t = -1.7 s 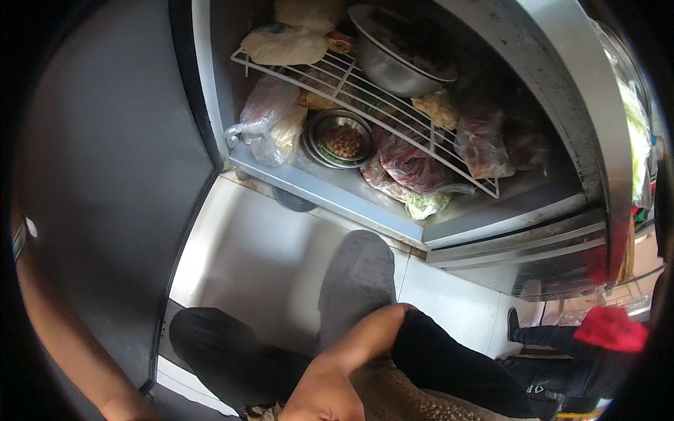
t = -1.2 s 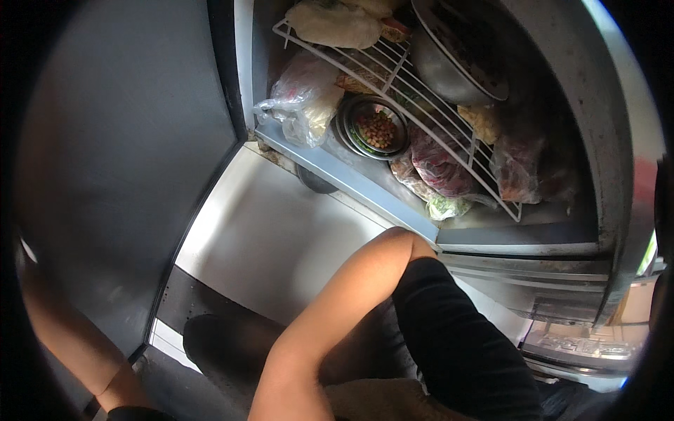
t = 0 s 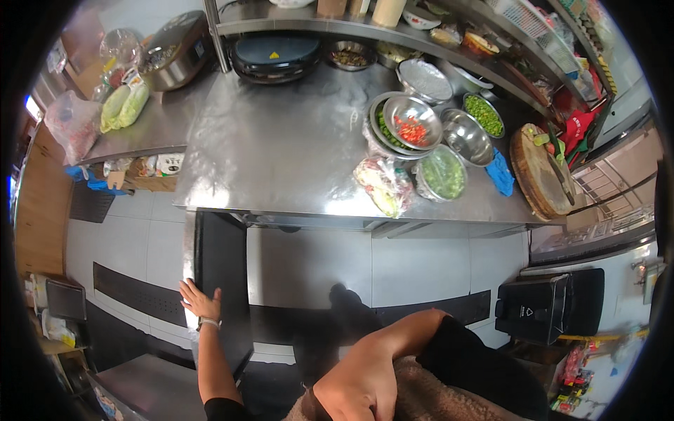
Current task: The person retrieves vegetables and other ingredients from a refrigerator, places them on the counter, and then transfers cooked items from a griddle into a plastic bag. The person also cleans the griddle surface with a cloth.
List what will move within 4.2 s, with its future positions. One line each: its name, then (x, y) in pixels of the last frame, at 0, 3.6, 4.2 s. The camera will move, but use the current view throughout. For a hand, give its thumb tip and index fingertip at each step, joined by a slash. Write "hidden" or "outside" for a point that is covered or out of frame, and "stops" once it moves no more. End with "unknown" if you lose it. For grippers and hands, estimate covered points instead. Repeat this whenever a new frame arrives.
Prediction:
steel refrigerator door: (218, 289) (234, 313) (285, 277)
small plastic bag of brownish food: hidden (344, 246) (505, 212)
left hand: (215, 294)/(184, 281) (231, 379)/(212, 375) (347, 333)/(312, 328)
right hand: outside (367, 236)/(359, 234) (513, 209)/(510, 205)

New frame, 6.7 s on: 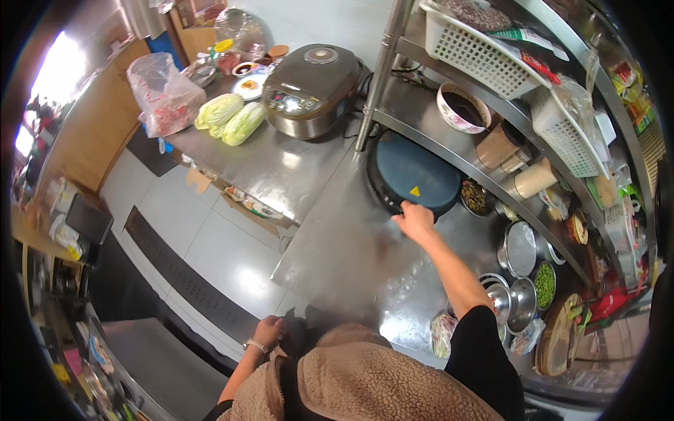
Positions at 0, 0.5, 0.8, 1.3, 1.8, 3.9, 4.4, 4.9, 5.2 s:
round black electric griddle: (411, 183) (377, 251) stops
round griddle lid with handle: (415, 172) (401, 194) (439, 148) (435, 145) (436, 151) stops
clear plastic bag with green logo: hidden hidden hidden hidden hidden (147, 2) (147, 2) outside outside
left hand: (281, 320)/(282, 323) (287, 295)/(286, 299) (269, 292)/(268, 297) (274, 275)/(273, 279) (268, 269)/(264, 271) (129, 187)/(130, 187) (119, 145)/(121, 146) (120, 147)/(122, 148) (124, 143)/(126, 143)
right hand: (395, 218)/(405, 214) (430, 206)/(450, 197) (477, 100)/(482, 88) (456, 166)/(481, 141) (394, 167)/(400, 161) unknown

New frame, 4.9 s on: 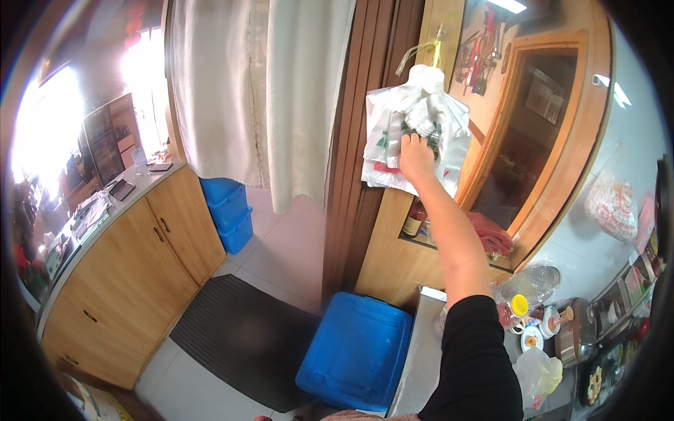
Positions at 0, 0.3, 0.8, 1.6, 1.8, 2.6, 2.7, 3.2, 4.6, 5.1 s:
clear plastic bag with green logo: (415, 132) (415, 139) (414, 144) (369, 321) (372, 371) outside hidden hidden hidden hidden
left hand: outside/(270, 419) (271, 411)/(270, 407) (285, 377)/(284, 376) (358, 321)/(372, 314) (366, 366)/(380, 367) outside outside unknown
right hand: (403, 154)/(409, 146) (404, 153)/(408, 145) (415, 150)/(413, 147) (336, 345)/(340, 334) (393, 381)/(406, 362) outside unknown

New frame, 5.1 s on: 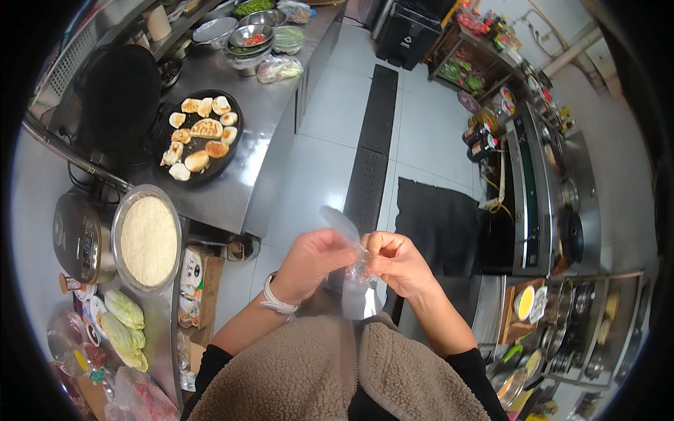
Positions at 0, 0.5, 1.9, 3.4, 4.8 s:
clear plastic bag with green logo: (356, 263) (303, 162) (244, 197) (233, 200) (216, 203)
half-moon patterned flatbread piece: (206, 128) (206, 128) (206, 128) (212, 200) hidden
left hand: (349, 254)/(353, 246) (257, 167)/(256, 168) (236, 230)/(225, 242) (226, 228)/(213, 232) (212, 226)/(218, 233)
right hand: (369, 262)/(376, 262) (346, 149)/(351, 145) (208, 171)/(198, 159) (223, 192)/(210, 203) (187, 162)/(173, 155)

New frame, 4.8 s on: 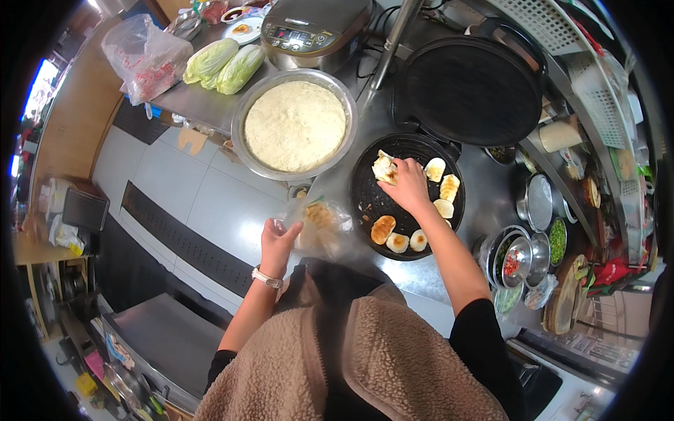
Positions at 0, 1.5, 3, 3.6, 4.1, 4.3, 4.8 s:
clear plastic bag with green logo: (320, 226) (339, 234) stops
small round bun slice: (397, 242) (397, 242) (397, 242) (380, 231) (364, 220) hidden hidden
pale lightly toasted bun slice: (435, 168) (435, 168) (435, 168) (435, 168) (435, 168) (435, 168) (412, 166)
left hand: (294, 221)/(287, 224) (313, 235)/(313, 209) (311, 236)/(315, 213) (304, 237)/(309, 212) (317, 240)/(319, 215) (311, 241)/(312, 214) (304, 248)/(307, 219)
right hand: (382, 183)/(395, 163) (409, 178)/(411, 167) (382, 234)/(384, 221) (382, 232)/(386, 217) (359, 230)/(363, 219) (374, 196)/(384, 181) (407, 176)/(406, 162)

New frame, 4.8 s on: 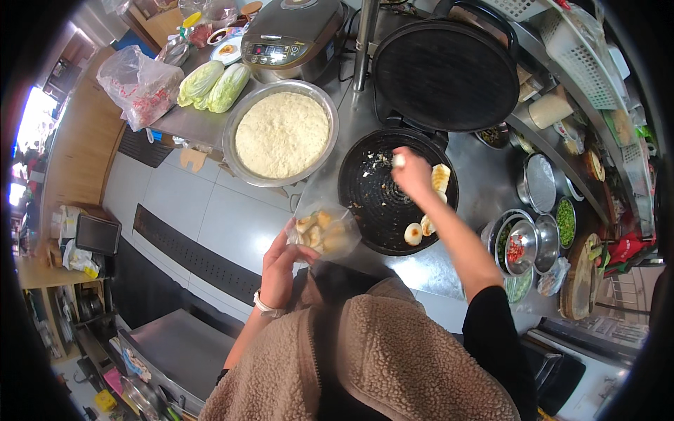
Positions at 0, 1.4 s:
squarish toasted bun slice: (440, 197) (384, 209)
left hand: (294, 248)/(296, 220) (318, 255)/(317, 221)
right hand: (397, 170)/(394, 156) (392, 205)/(387, 196)

